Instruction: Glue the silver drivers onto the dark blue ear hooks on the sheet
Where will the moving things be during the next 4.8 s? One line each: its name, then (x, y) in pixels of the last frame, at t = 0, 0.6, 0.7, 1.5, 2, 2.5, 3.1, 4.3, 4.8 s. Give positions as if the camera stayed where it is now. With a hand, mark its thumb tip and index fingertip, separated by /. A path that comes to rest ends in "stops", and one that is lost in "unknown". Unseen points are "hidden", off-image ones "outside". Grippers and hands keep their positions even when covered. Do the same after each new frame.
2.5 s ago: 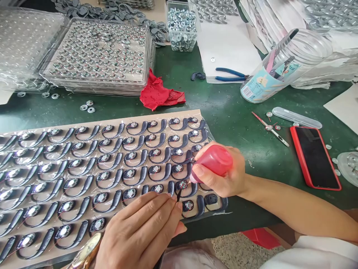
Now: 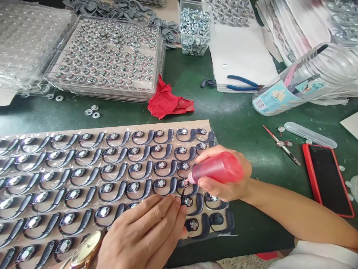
red glue squeeze bottle: hidden (212, 167) (211, 166) (204, 155) (219, 163) (215, 168) (217, 169) (219, 170) (215, 174)
black tweezers: (182, 197) (183, 196) (183, 196) (183, 196) (183, 196) (183, 195) (184, 195) (181, 196) (147, 205)
left hand: (177, 230)/(185, 214) (176, 233)/(186, 215) (175, 234)/(185, 215) (183, 228)/(188, 214) (179, 232)/(186, 215) (176, 236)/(185, 216) (177, 235)/(185, 215) (170, 218)/(184, 211) (167, 194)/(178, 197)

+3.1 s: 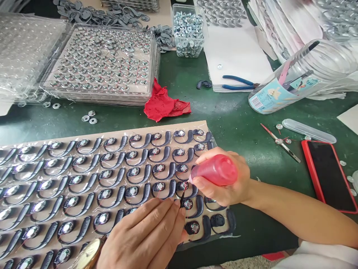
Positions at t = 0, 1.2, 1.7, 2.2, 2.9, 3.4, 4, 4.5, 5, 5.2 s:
red glue squeeze bottle: (215, 170) (216, 171) (213, 175) (207, 179) (199, 174) (226, 130) (207, 141) (207, 138) (210, 137) (211, 137)
black tweezers: (182, 198) (180, 199) (145, 211) (133, 223) (110, 247) (174, 175) (178, 170) stops
left hand: (176, 240)/(184, 219) (169, 222)/(183, 215) (165, 198)/(177, 200) unknown
right hand: (191, 180)/(197, 176) (194, 180)/(197, 179) (189, 190)/(194, 182) (207, 174)/(196, 172) (199, 173)/(190, 169) (210, 134)/(213, 137) (189, 147)/(194, 146) (191, 142)/(198, 145) (194, 138)/(198, 142) (196, 138)/(201, 141)

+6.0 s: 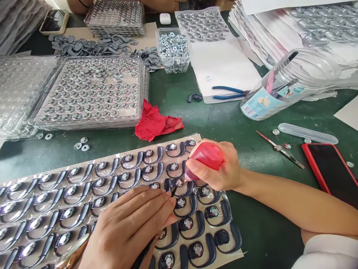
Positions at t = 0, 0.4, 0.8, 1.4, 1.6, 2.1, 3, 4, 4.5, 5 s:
red glue squeeze bottle: (205, 159) (201, 162) (209, 164) (194, 145) (192, 147) (194, 146) (197, 141) (195, 145) (190, 116) (189, 124)
black tweezers: (171, 195) (134, 219) (132, 209) (170, 178) (170, 177) (171, 177) (169, 177) (134, 197) (162, 161) (167, 156)
left hand: (158, 221)/(175, 209) (158, 203)/(171, 199) (157, 199)/(168, 196) (160, 212)/(175, 193) (161, 218)/(176, 197) (161, 218)/(177, 195) (161, 210)/(176, 194) (155, 183)/(166, 178) (153, 185)/(168, 173) (163, 180)/(174, 167)
right hand: (187, 163)/(195, 167) (184, 168)/(192, 170) (189, 173)/(191, 169) (175, 154)/(183, 153) (173, 156)/(180, 152) (175, 152)/(182, 152) (180, 145)/(186, 151) (177, 150)/(184, 154) (174, 119)/(183, 131) (172, 127)/(179, 136)

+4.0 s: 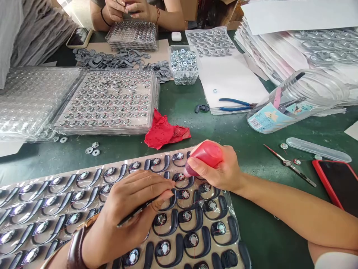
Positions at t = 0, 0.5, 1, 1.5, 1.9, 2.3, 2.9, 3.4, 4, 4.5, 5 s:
red glue squeeze bottle: (205, 156) (202, 129) (199, 136) (199, 134) (201, 132) (200, 132) (203, 131) (203, 132) (207, 129) (227, 129) (224, 132)
black tweezers: (144, 206) (171, 171) (176, 165) (176, 165) (176, 164) (177, 164) (175, 165) (175, 164) (137, 175) (198, 159) (199, 160)
left hand: (164, 193)/(176, 189) (162, 195)/(176, 183) (172, 191)/(182, 177) (171, 192)/(182, 178) (171, 190)/(183, 177) (171, 189)/(182, 178) (171, 187)/(182, 176) (168, 183)/(182, 175) (165, 168)/(173, 163) (195, 180)/(204, 169) (199, 183)/(204, 172)
right hand: (187, 161)/(193, 165) (187, 131)/(193, 142) (183, 137)/(188, 146) (184, 136)/(187, 145) (187, 132)/(191, 142) (186, 132)/(190, 142) (188, 130)/(192, 146) (189, 131)/(193, 147) (195, 124)/(197, 138) (218, 126)/(218, 139) (211, 130)/(212, 143)

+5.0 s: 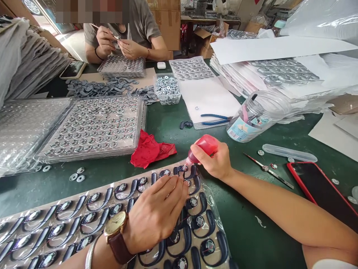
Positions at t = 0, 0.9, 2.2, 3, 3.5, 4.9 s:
red glue squeeze bottle: (202, 148) (206, 145) (205, 147) (212, 161) (208, 163) (213, 160)
black tweezers: (183, 176) (183, 175) (156, 188) (186, 193) stops
left hand: (183, 201)/(189, 188) (182, 196)/(189, 186) (174, 180)/(183, 175) (182, 225)/(192, 208) (185, 235)/(193, 211) (181, 228)/(192, 210)
right hand: (191, 147)/(194, 158) (195, 142)/(199, 157) (192, 145)/(200, 157) (201, 160)/(206, 171) (195, 164)/(197, 172) (200, 158)/(202, 170)

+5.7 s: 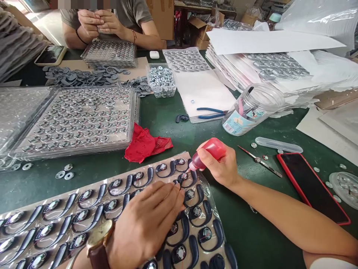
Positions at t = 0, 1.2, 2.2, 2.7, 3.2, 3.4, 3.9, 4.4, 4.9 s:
red glue squeeze bottle: (209, 153) (217, 172) (218, 168) (217, 168) (220, 168) (219, 170) (227, 166) (223, 167) (230, 188)
black tweezers: (180, 187) (190, 206) (192, 206) (192, 205) (192, 205) (191, 205) (163, 250) (167, 240) (199, 228)
left hand: (175, 213)/(187, 200) (189, 254)/(196, 229) (191, 253)/(198, 232) (189, 249)/(197, 231) (188, 251)/(197, 231) (187, 247)/(197, 229) (176, 223)/(194, 216) (182, 220)/(198, 219) outside/(206, 255)
right hand: (198, 151)/(200, 159) (207, 174)/(208, 179) (205, 170)/(208, 181) (204, 168)/(206, 180) (206, 170)/(208, 182) (204, 172)/(208, 184) (215, 165)/(217, 175) (218, 167)/(217, 174) (215, 194)/(220, 200)

